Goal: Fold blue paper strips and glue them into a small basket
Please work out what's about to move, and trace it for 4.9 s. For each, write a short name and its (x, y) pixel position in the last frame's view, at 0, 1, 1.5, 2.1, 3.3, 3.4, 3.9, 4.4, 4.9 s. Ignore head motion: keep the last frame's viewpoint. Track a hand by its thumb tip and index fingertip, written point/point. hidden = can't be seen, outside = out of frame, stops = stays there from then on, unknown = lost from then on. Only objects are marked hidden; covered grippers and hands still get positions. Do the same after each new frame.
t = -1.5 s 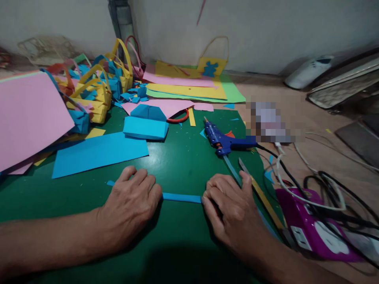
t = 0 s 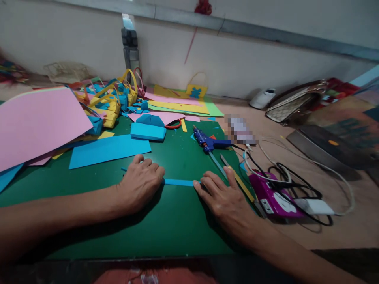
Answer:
narrow blue paper strip: (179, 183) (172, 179) (177, 183) (185, 186) (171, 184) (167, 183) stops
left hand: (160, 174)/(155, 178) (159, 174)/(155, 181) (160, 175)/(155, 181) (170, 177)/(164, 183) (154, 183)/(151, 188) (148, 182)/(145, 186) (144, 177)/(137, 185) (144, 175)/(139, 181) (144, 175)/(139, 180)
right hand: (206, 191)/(195, 183) (173, 191)/(168, 186) (202, 193)/(197, 188) (196, 181)/(189, 180) (180, 181)/(182, 189) (180, 180)/(182, 188) (181, 176)/(183, 187) stops

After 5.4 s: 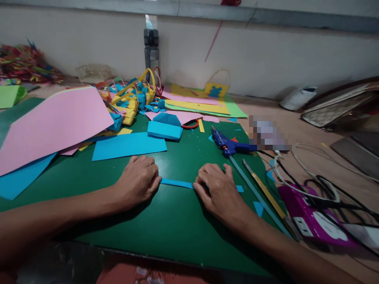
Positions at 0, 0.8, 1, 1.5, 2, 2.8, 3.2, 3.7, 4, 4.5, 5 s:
narrow blue paper strip: (182, 184) (188, 185) (190, 184) (185, 183) (182, 183) (195, 186) (191, 185) (196, 181) (190, 171) (175, 175) (175, 175)
large pink paper sheet: (59, 125) (59, 125) (59, 125) (59, 125) (59, 125) (59, 125) (59, 125) (59, 125) (59, 125) (59, 125) (50, 121)
left hand: (159, 174)/(153, 180) (165, 180)/(188, 179) (169, 184)/(193, 182) (142, 183)/(160, 177) (175, 205)/(175, 185) (171, 212)/(171, 186) (156, 205)/(157, 184) (170, 205)/(173, 171) (177, 202)/(179, 169) (135, 145)/(133, 124) (88, 125)/(90, 111)
right hand: (196, 180)/(199, 189) (200, 182)/(195, 184) (199, 181)/(196, 184) (200, 182)/(196, 184) (198, 180)/(189, 179) (225, 197)/(214, 188) (252, 199)/(239, 193) (223, 190)/(217, 195) (198, 169)/(197, 173) (180, 153)/(176, 155) (160, 153)/(158, 154)

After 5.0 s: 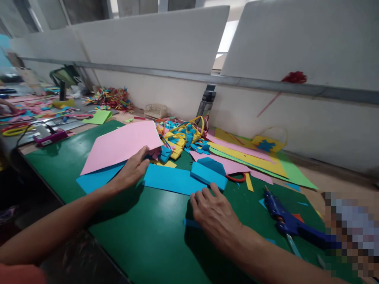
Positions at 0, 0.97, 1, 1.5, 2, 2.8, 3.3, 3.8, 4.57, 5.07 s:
stack of long yellow and pink paper pieces: (247, 159) (247, 159) (247, 159) (247, 159) (247, 159) (240, 156) (239, 145) (244, 153) (227, 157) (227, 157)
left hand: (147, 157)/(150, 145) (194, 147)/(194, 146) (196, 147)/(195, 147) (208, 149)/(209, 143) (199, 148)/(198, 151) (224, 167)/(213, 166) (226, 171)/(215, 166) (226, 171)/(219, 166) outside/(210, 255) outside/(204, 271)
right hand: (200, 203)/(197, 203) (200, 201)/(198, 197) (200, 202)/(198, 198) (207, 204)/(206, 203) (209, 204)/(208, 203) (240, 160)/(240, 154) (236, 155)/(236, 149) (235, 152)/(236, 147) (165, 172)/(168, 175) (130, 171)/(123, 168)

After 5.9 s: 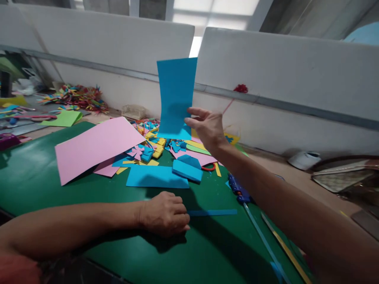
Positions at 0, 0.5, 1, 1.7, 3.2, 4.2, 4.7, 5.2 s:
narrow blue paper strip: (200, 213) (200, 213) (200, 213) (200, 213) hidden (186, 224) (195, 223) (205, 222)
blue paper sheet: (176, 99) (168, 176) (165, 182) (164, 157) (162, 178) (161, 178) (161, 174) (210, 169)
blue paper sheet: (158, 177) (158, 177) (158, 177) (158, 177) (167, 176) (166, 180) (166, 180) (151, 174)
left hand: (189, 226)/(184, 219) (189, 240)/(180, 230) (191, 259)/(185, 240) (178, 256)/(187, 248) (180, 247)/(173, 243) (180, 254)/(183, 246) (183, 250)/(181, 240) (177, 198)/(176, 198)
right hand: (184, 119)/(183, 109) (177, 198)/(175, 192) (176, 213)/(172, 206) (170, 176)/(167, 171) (170, 197)/(170, 202) (167, 195)/(167, 198) (169, 188)/(169, 192) (216, 183)/(211, 183)

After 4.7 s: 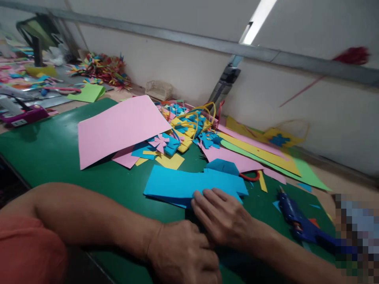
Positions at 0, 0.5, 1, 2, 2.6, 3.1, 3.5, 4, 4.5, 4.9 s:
narrow blue paper strip: (239, 277) outside (310, 268) (234, 200) stops
blue paper sheet: (192, 187) (277, 204) outside outside (240, 264) (252, 266) (243, 260) (253, 262) (254, 269) (258, 282)
blue paper sheet: (195, 191) (175, 176) stops
left hand: outside/(208, 275) (207, 217)/(204, 212) outside/(254, 278) outside outside/(226, 282) (217, 243)/(207, 246) (210, 230)/(210, 207) (215, 239)/(222, 221) (216, 265)/(209, 260) outside/(219, 270)
right hand: (201, 207)/(197, 208) (302, 240)/(279, 226) outside outside outside outside outside/(280, 276) outside/(282, 273) unknown

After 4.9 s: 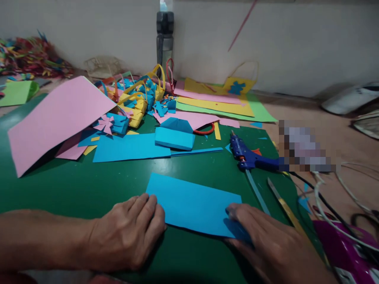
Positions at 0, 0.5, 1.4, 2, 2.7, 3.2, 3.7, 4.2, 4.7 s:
blue paper sheet: (197, 207) (194, 195) (190, 195) (190, 193) stops
left hand: (161, 230)/(164, 210) (156, 193)/(159, 197) (205, 270)/(207, 204) (202, 262)/(207, 200) (202, 260)/(206, 199) (202, 258)/(207, 199) (202, 254)/(206, 198) (202, 249)/(205, 195) (200, 251)/(205, 197)
right hand: (236, 229)/(227, 223) (233, 208)/(228, 216) (228, 197)/(221, 202) (227, 194)/(219, 198) (226, 193)/(218, 198) (227, 192)/(219, 198) (226, 192)/(220, 198) stops

